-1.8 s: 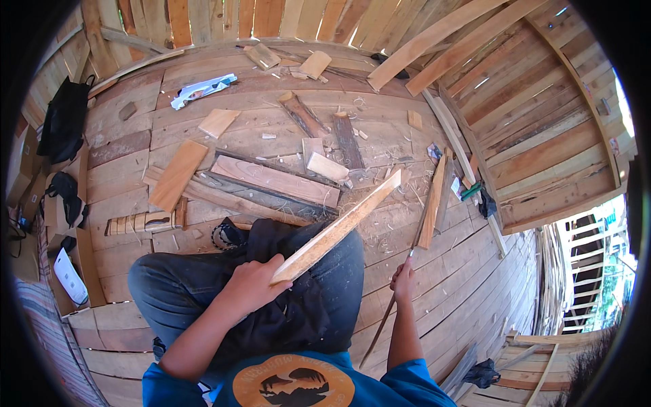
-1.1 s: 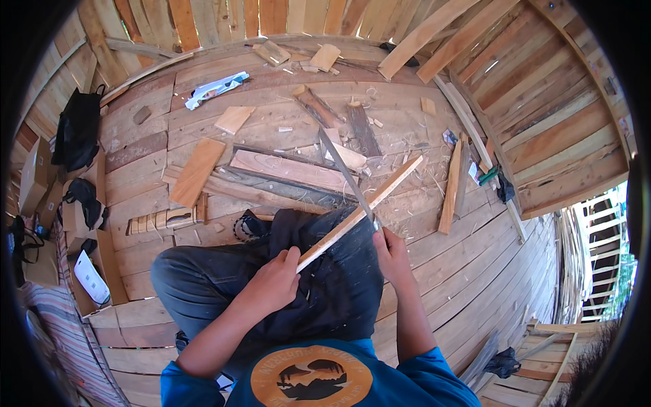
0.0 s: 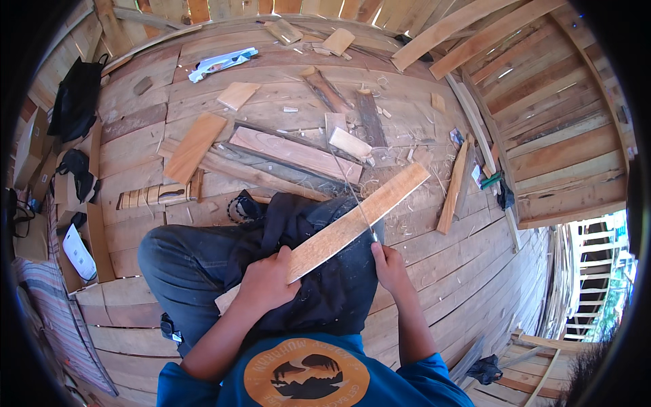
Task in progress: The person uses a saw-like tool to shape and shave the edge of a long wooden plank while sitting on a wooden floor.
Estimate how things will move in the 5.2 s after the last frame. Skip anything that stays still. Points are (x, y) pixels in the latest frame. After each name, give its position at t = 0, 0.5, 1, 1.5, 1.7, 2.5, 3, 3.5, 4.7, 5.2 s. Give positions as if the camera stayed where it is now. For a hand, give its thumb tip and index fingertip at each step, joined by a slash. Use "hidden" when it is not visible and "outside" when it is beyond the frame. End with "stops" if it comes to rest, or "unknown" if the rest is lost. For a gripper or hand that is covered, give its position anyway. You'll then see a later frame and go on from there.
long pale wooden plank: (334, 238) (322, 248) (323, 239) (325, 253) (325, 251) (372, 228) (342, 233) (299, 223) (297, 253) (276, 244)
hand saw with wooden handle: (373, 235) (381, 231) (386, 230) (372, 236) (361, 227) (403, 213) (374, 199) (432, 226) (393, 214) (395, 216)
left hand: (295, 280)/(285, 260) (267, 303)/(252, 279) (252, 290)/(244, 267) (255, 313)/(264, 282) (255, 319)/(264, 289) (270, 280)/(277, 243) (318, 289)/(345, 285) (338, 249)/(352, 236) (288, 275)/(275, 241) (262, 274)/(257, 254)
right hand: (375, 243)/(376, 258) (381, 240)/(381, 263) (386, 238)/(387, 259) (354, 245)/(356, 257) (346, 242)/(349, 248) (384, 221)/(390, 226) (359, 217)/(361, 217) (409, 236)/(404, 236) (375, 232)/(375, 221) (388, 225)/(377, 227)

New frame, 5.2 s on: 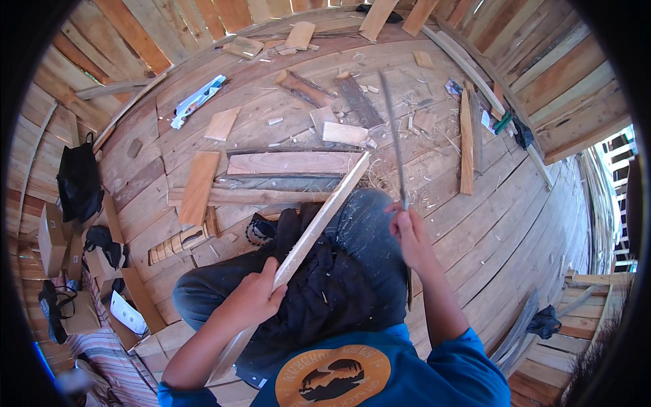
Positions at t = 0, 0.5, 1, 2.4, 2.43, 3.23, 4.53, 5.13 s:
long pale wooden plank: (293, 260) (327, 270) (331, 267) (333, 271) (332, 269) (324, 257) (327, 268) (331, 266)
hand saw with wooden handle: (403, 199) (369, 247) (399, 213) (387, 237) (387, 236) (383, 231) (407, 215) (404, 228)
left hand: (287, 292)/(278, 274) (325, 296)/(328, 266) (326, 290)/(329, 265) (322, 295)/(325, 278) (321, 294)/(325, 277) (313, 289)/(321, 270) (318, 287)/(316, 269) (320, 288)/(320, 267)
right hand: (397, 212)/(388, 216) (374, 253)/(394, 259) (397, 229)/(413, 243) (387, 247)/(405, 257) (387, 246)/(405, 256) (387, 241)/(401, 253) (416, 226)/(416, 238) (413, 236)/(419, 251)

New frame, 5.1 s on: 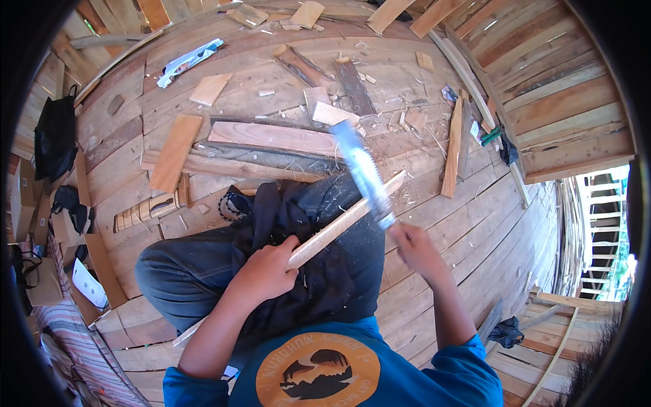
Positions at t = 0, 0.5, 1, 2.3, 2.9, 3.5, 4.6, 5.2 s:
long pale wooden plank: (307, 250) (309, 255) (313, 257) (308, 247) (307, 247) (312, 245) stops
hand saw with wooden handle: (386, 220) (392, 217) (375, 238) (367, 224) (335, 279) (348, 244) (386, 221) (354, 242)
left hand: (294, 272)/(295, 249) (294, 274)/(295, 257) (293, 275)/(295, 260) (221, 331)/(205, 319) (233, 320)/(232, 318) (237, 318)/(235, 322) stops
right hand: (394, 229)/(397, 244) (393, 227)/(398, 240) (382, 245)/(390, 251) (371, 234)/(364, 231) (323, 292)/(340, 279) (342, 257)/(370, 253) (378, 232)/(402, 232) (351, 246)/(374, 241)

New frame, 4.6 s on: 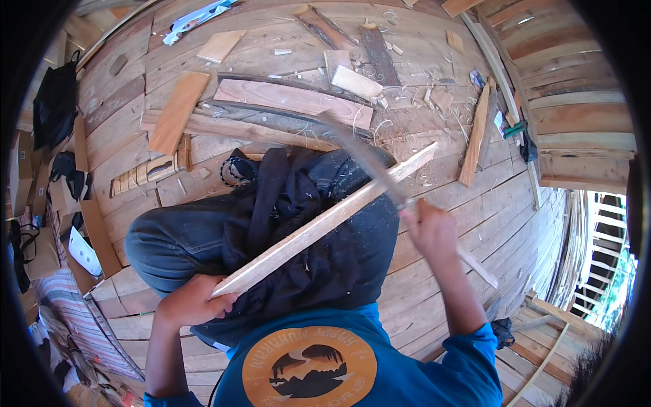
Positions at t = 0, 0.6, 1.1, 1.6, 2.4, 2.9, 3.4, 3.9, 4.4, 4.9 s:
hand saw with wooden handle: (404, 203) (366, 223) (384, 204) (442, 170) (429, 181) (376, 232) (367, 245) (363, 237) (360, 234) (359, 253)
left hand: (235, 298)/(235, 299) (235, 298)/(234, 299) (233, 299)/(233, 299) (236, 297)/(237, 296) (237, 304)/(235, 298) (234, 305)/(209, 284) (246, 296)/(234, 290) (247, 292)/(237, 281) (252, 285)/(242, 276) (252, 286)/(243, 277)
right hand: (394, 214)/(419, 218) (363, 228)/(388, 223) (377, 212)/(395, 211) (430, 178)/(437, 190) (423, 193)/(434, 202) (366, 245)/(384, 244) (351, 264)/(386, 245) (343, 259)/(379, 243) (340, 261)/(375, 247) (339, 275)/(375, 255)

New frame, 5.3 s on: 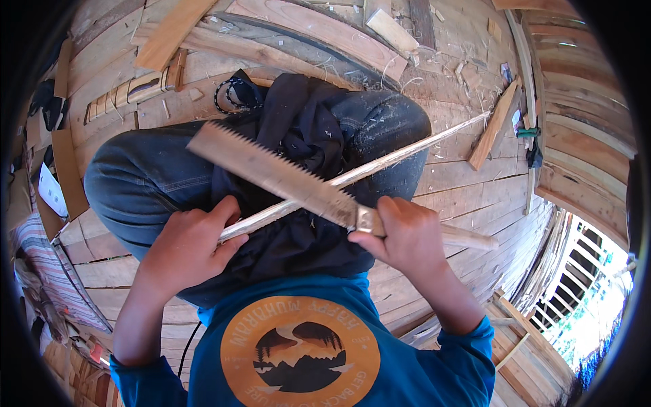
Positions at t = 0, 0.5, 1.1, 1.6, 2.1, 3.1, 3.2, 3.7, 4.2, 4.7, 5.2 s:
long pale wooden plank: (346, 179) (348, 181) (351, 175) (344, 177) (350, 178) (353, 165) (354, 167) (359, 163) (363, 158) stops
hand saw with wooden handle: (364, 219) (453, 168) (402, 198) (376, 200) (356, 205) (373, 186) (400, 175) (453, 133) (450, 133) (420, 172) (437, 157)
right hand: (344, 239)/(388, 222) (433, 183)/(459, 195) (382, 207)/(415, 208) (362, 211)/(398, 203) (336, 223)/(375, 216) (356, 198)/(396, 194) (376, 183)/(409, 184) (439, 134)/(450, 153) (435, 142)/(454, 156) (414, 174)/(436, 168) (426, 161)/(444, 163)

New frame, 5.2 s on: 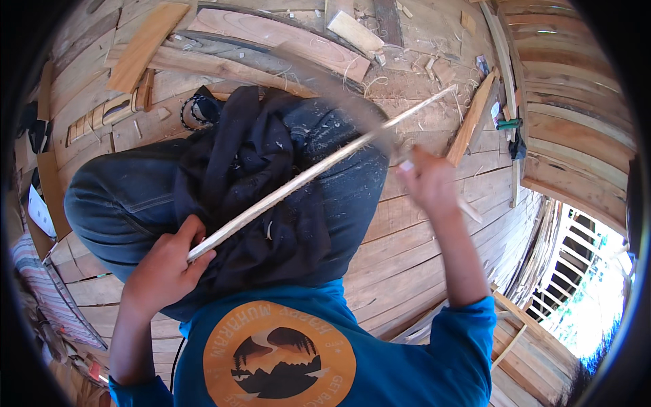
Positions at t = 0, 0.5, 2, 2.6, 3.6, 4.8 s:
long pale wooden plank: (323, 166) (327, 167) (331, 158) (323, 164) (338, 157) (327, 153)
hand saw with wooden handle: (403, 158) (462, 126) (446, 163) (402, 156) (450, 138) (403, 136)
left hand: (211, 257)/(200, 244) (216, 252)/(207, 236) (217, 258)/(204, 239) (227, 260)/(213, 240) (217, 259)/(216, 240) (214, 265)/(215, 240)
right hand: (389, 163)/(412, 163) (448, 130)/(456, 143) (454, 166)/(429, 164) (393, 171)/(398, 165) (441, 149)/(443, 167) (404, 148)/(416, 168)

